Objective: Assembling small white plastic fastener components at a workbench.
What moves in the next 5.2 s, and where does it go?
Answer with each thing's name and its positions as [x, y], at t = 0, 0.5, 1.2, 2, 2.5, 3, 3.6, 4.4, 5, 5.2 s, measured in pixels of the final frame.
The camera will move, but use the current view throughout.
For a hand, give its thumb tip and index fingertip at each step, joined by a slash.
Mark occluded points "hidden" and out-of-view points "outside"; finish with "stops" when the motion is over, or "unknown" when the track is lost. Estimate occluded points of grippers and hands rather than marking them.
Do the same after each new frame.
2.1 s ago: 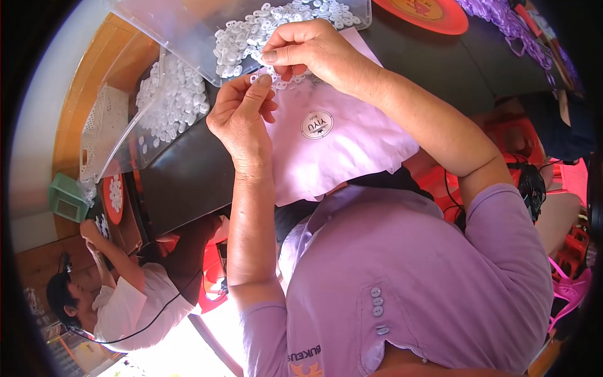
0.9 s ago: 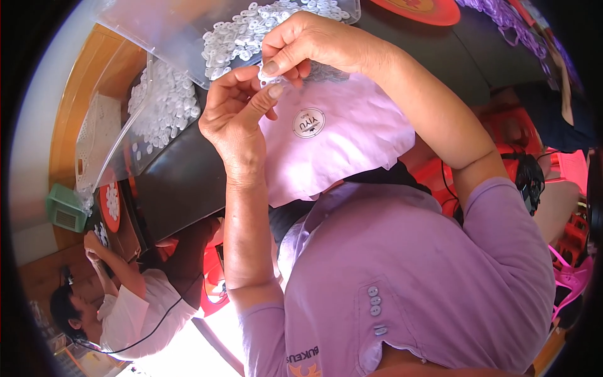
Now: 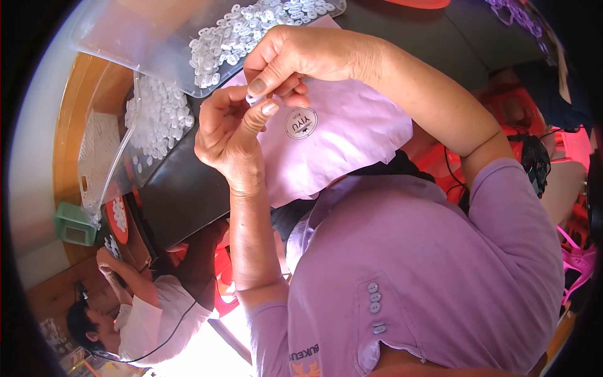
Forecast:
white plastic fastener base: [253, 100] [247, 100] [232, 82] [235, 83] [235, 84] [239, 83] hidden hidden hidden hidden
white plastic fastener cap: [253, 97] [246, 97] [232, 78] [237, 79] [239, 78] hidden hidden hidden hidden hidden
left hand: [270, 97]/[243, 92] [266, 94]/[238, 89] [225, 87]/[234, 87] [232, 85]/[240, 87] [230, 88]/[238, 88] [235, 84]/[244, 88] [236, 80]/[238, 82] [260, 85]/[258, 87] [260, 83]/[260, 81] [265, 84]/[263, 83]
right hand: [249, 96]/[270, 100] [243, 93]/[264, 99] [236, 79]/[245, 80] [238, 75]/[249, 79] [236, 68]/[248, 79] [239, 80]/[255, 83] [251, 46]/[269, 46] [357, 49]/[364, 43] [353, 52]/[363, 44] [349, 52]/[359, 44]

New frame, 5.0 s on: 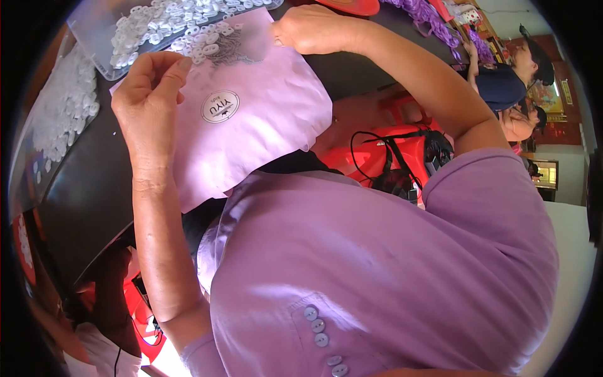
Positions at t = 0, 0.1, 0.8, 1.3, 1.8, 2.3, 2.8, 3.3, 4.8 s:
white plastic fastener base: hidden hidden hidden hidden hidden [194, 54] [178, 56] [189, 53] [175, 48]
white plastic fastener cap: hidden hidden [206, 64] [256, 64] [258, 67] [198, 44] [178, 47] [190, 48] [179, 41]
left hand: [186, 60]/[184, 60] [190, 62]/[187, 62] [207, 72]/[197, 59] [185, 64]/[175, 66] [186, 65]/[178, 66] [193, 64]/[186, 62] [171, 61]/[177, 61] [192, 64]/[182, 47] [175, 53]/[178, 58]
right hand: [278, 47]/[289, 41] [274, 46]/[285, 40] [202, 54]/[216, 67] [220, 37]/[227, 38] [263, 70]/[262, 62] [200, 41]/[195, 44] [183, 48]/[174, 46] [197, 42]/[178, 33] [187, 45]/[177, 41]

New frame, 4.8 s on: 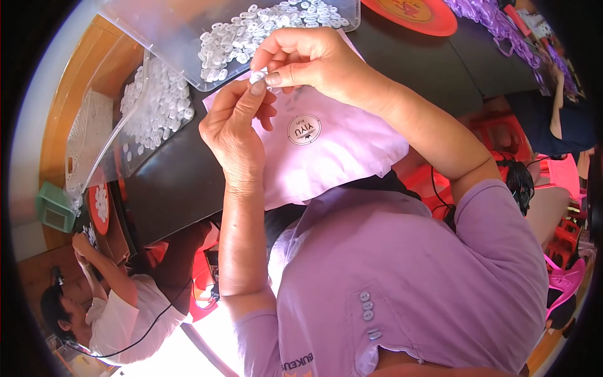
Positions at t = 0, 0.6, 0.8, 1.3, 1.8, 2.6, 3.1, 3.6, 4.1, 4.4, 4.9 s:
white plastic fastener base: [257, 78] [260, 79] [262, 76] [224, 82] hidden hidden hidden hidden hidden hidden hidden
white plastic fastener cap: [259, 74] [259, 76] [262, 74] [224, 81] hidden hidden hidden hidden hidden hidden hidden
left hand: [258, 82]/[261, 85] [258, 87]/[264, 88] [257, 88]/[264, 87] [218, 94]/[220, 93] [113, 90]/[114, 91] [235, 108]/[232, 109] [238, 104]/[232, 105] [243, 88]/[246, 91] [256, 94]/[243, 99] [249, 108]/[241, 109] [253, 109]/[247, 106]
right hand: [267, 77]/[258, 72] [269, 78]/[260, 70] [271, 74]/[262, 67] [272, 82]/[266, 77] [279, 75]/[279, 75] [269, 84]/[274, 82] [271, 76]/[273, 78] [265, 80]/[251, 78] [266, 71]/[263, 68] [268, 73]/[265, 70] [267, 68]/[265, 65]

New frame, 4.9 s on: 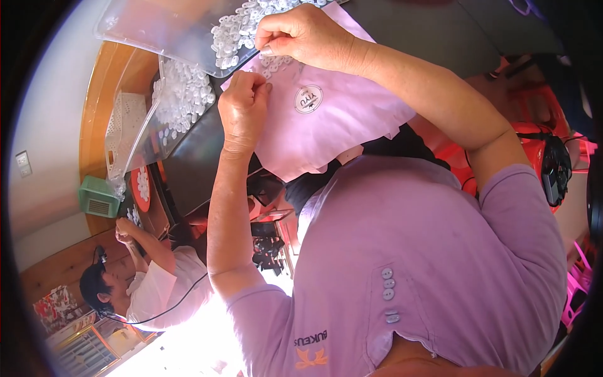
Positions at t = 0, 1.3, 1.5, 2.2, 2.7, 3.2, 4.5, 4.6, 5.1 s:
white plastic fastener base: hidden [260, 56] [258, 58] [266, 66] [265, 64] [265, 68] [241, 71] [241, 71] [226, 77]
left hand: [268, 87]/[261, 84] [257, 59]/[262, 58] [253, 63]/[259, 61] [265, 67]/[270, 70] [263, 67]/[270, 68] [265, 68]/[269, 71] [240, 70]/[246, 75] [241, 71]/[246, 75] [226, 79]/[230, 80]
right hand: [268, 50]/[265, 47] [264, 50]/[263, 49] [265, 48]/[263, 49] [271, 61]/[273, 60] [272, 58]/[270, 57] [275, 61]/[272, 61] [301, 33]/[295, 31] [302, 32]/[297, 30] [280, 69]/[273, 68]

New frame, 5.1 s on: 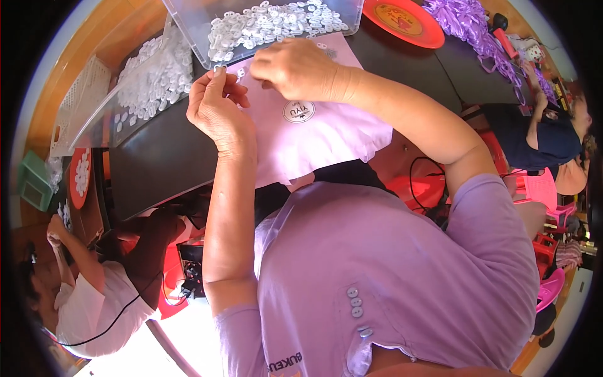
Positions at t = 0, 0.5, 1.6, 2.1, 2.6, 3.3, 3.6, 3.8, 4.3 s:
white plastic fastener base: [220, 68] [218, 69] [237, 65] [251, 65] [255, 67] [264, 69] stops
left hand: [220, 70]/[222, 73] [218, 71]/[219, 74] [235, 68]/[237, 70] [251, 66]/[251, 68] [252, 67]/[255, 70] [266, 71]/[256, 60] [269, 74]/[261, 60] [270, 72]/[262, 59] [276, 73]/[261, 59]
right hand: [271, 78]/[267, 74] [280, 73]/[283, 69] [260, 58]/[260, 58] [264, 48]/[260, 51] [264, 55]/[259, 56] [263, 58]/[266, 65] [264, 59]/[277, 70] stops

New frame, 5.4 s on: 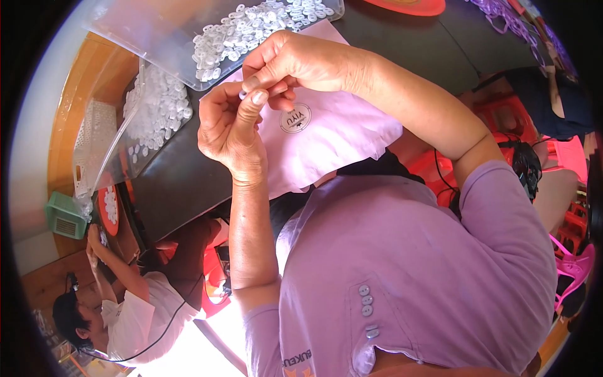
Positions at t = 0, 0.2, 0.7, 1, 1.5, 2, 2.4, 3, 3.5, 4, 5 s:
white plastic fastener base: [245, 96] [184, 92] hidden hidden hidden hidden hidden hidden hidden hidden hidden
white plastic fastener cap: [244, 94] [184, 90] hidden hidden hidden hidden hidden hidden hidden hidden hidden
left hand: [261, 86]/[239, 84] [193, 86]/[175, 89] [213, 80]/[214, 78] [239, 86]/[241, 84] [245, 91]/[254, 83] [247, 94]/[254, 87] [249, 92]/[246, 89] [249, 84]/[245, 83] [222, 65]/[231, 71] [253, 96]/[241, 100] [256, 77]/[230, 62]
right hand: [246, 88]/[261, 99] [246, 42]/[252, 56] [251, 26]/[263, 39] [246, 33]/[260, 48] [242, 37]/[254, 51] [242, 36]/[254, 49] [239, 39]/[251, 51] [242, 42]/[252, 46] [239, 64]/[231, 59] [243, 51]/[249, 49] [248, 67]/[249, 66]

